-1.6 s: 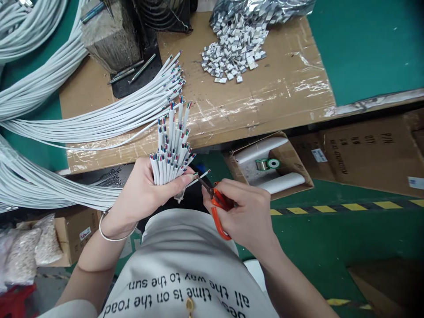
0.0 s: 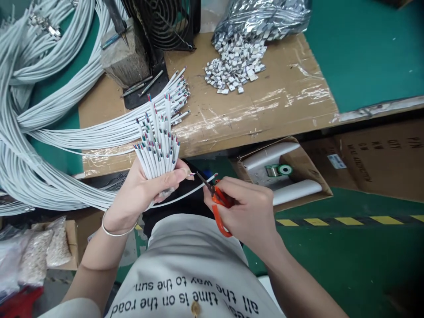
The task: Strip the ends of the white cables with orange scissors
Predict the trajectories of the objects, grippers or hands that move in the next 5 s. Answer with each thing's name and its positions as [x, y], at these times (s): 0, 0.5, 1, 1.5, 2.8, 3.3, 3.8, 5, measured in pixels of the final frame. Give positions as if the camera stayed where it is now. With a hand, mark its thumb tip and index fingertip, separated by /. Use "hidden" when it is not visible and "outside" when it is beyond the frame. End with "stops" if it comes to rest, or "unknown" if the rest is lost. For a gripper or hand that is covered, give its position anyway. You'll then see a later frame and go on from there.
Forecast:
orange-handled scissors: [217, 197] [215, 199] [215, 199] [216, 200] [217, 202] [217, 202] [348, 170] [215, 203]
bundle of white cables: [158, 159] [156, 161] [157, 162] [159, 165] [160, 168] [162, 170] [160, 169] [165, 174]
left hand: [193, 172]/[186, 175] [190, 173]/[186, 176] [190, 174]/[186, 178] [191, 178]/[186, 183] [197, 181]/[187, 185] [197, 180]/[190, 186] [190, 181]/[184, 184] [191, 179]/[189, 187]
right hand: [215, 189]/[234, 211] [211, 191]/[232, 212] [211, 191]/[234, 212] [212, 194]/[232, 214] [212, 195]/[230, 217] [213, 192]/[228, 218] [301, 154]/[303, 190] [203, 199]/[224, 215]

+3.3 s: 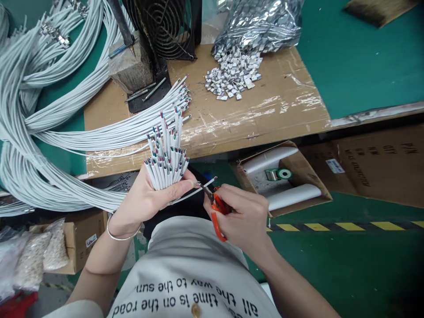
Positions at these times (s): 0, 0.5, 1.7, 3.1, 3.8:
orange-handled scissors: [217, 203] [340, 172] [216, 204] [252, 190] [225, 174]
right hand: [213, 194]/[228, 218] [297, 157]/[299, 191] [204, 200]/[225, 215] [226, 176]/[236, 201] [197, 170]/[200, 178]

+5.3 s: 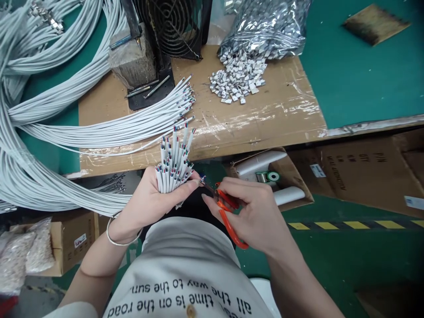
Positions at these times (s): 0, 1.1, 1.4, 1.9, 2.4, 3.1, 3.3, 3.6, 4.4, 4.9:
orange-handled scissors: [222, 201] [249, 190] [225, 184] [235, 186] [236, 189] [220, 184] [214, 185] [222, 182] [259, 170] [228, 182]
left hand: [201, 180]/[200, 184] [200, 177]/[197, 182] [201, 181]/[182, 197] [195, 185]/[195, 177] [192, 179]/[185, 193] [196, 186]/[191, 186] [196, 188]/[193, 184] [197, 185]/[194, 189] [195, 185]/[179, 204] [197, 187]/[190, 190]
right hand: [207, 197]/[234, 211] [220, 177]/[230, 199] [199, 181]/[196, 181] [209, 181]/[211, 191] [214, 181]/[216, 190] [193, 180]/[193, 180] [192, 177]/[193, 180] [194, 181]/[197, 182] [218, 168]/[218, 172] [195, 185]/[196, 184]

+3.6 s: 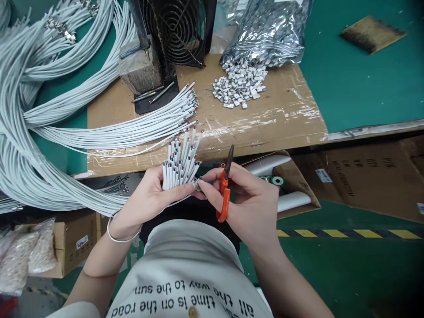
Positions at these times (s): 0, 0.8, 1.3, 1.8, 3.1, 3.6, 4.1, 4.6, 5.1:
orange-handled scissors: [225, 184] [261, 172] [231, 183] [238, 180] [241, 198] [227, 190] [228, 203] [224, 204] [244, 192]
left hand: [200, 185]/[198, 190] [199, 186]/[183, 204] [200, 188]/[194, 190] [202, 188]/[194, 193] [198, 181]/[188, 196] [206, 196]/[192, 195] [205, 187]/[200, 188] stops
right hand: [198, 182]/[201, 183] [221, 169]/[221, 173] [199, 186]/[200, 185] [213, 170]/[220, 196] [219, 192]/[221, 200] [200, 183]/[199, 191] [204, 201]/[227, 211] [210, 197]/[236, 213] [217, 182]/[223, 197]

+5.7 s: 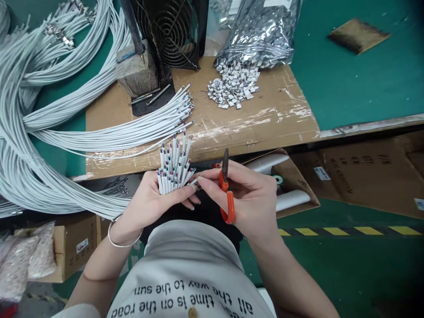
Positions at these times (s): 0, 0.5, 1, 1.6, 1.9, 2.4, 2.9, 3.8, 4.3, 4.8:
orange-handled scissors: [225, 185] [231, 187] [226, 185] [244, 179] [245, 185] [237, 198] [225, 203] [228, 205] [239, 181] [229, 181]
left hand: [200, 186]/[197, 190] [197, 179]/[196, 183] [203, 187]/[199, 185] [203, 188]/[187, 204] [199, 179]/[192, 186] [198, 180]/[186, 194] [203, 186]/[197, 187] [206, 190]/[197, 188] [207, 191]/[199, 192] [203, 188]/[199, 186]
right hand: [200, 178]/[196, 183] [204, 182]/[201, 185] [198, 184]/[200, 182] [213, 173]/[217, 183] [219, 175]/[229, 193] [216, 191]/[239, 205] [213, 197]/[238, 214] [211, 194]/[245, 213] [213, 179]/[212, 182] [202, 180]/[203, 186]

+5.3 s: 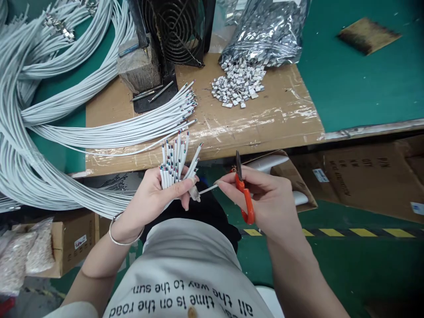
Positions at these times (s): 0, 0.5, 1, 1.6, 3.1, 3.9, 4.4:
orange-handled scissors: [241, 185] [230, 202] [223, 203] [222, 205] [227, 202] [232, 198] [232, 176]
bundle of white cables: [174, 171] [174, 174] [176, 177] [174, 179] [178, 181] [174, 174] [177, 178]
left hand: [198, 178]/[193, 191] [197, 178]/[191, 187] [199, 184]/[187, 196] [200, 186]/[191, 193] [204, 190]/[201, 191] [201, 182]/[202, 186] [201, 187]/[192, 195]
right hand: [216, 182]/[221, 190] [208, 199]/[234, 211] [209, 198]/[237, 212] [214, 201]/[238, 215] [215, 197]/[241, 213] [213, 192]/[247, 206] [201, 176]/[203, 175]

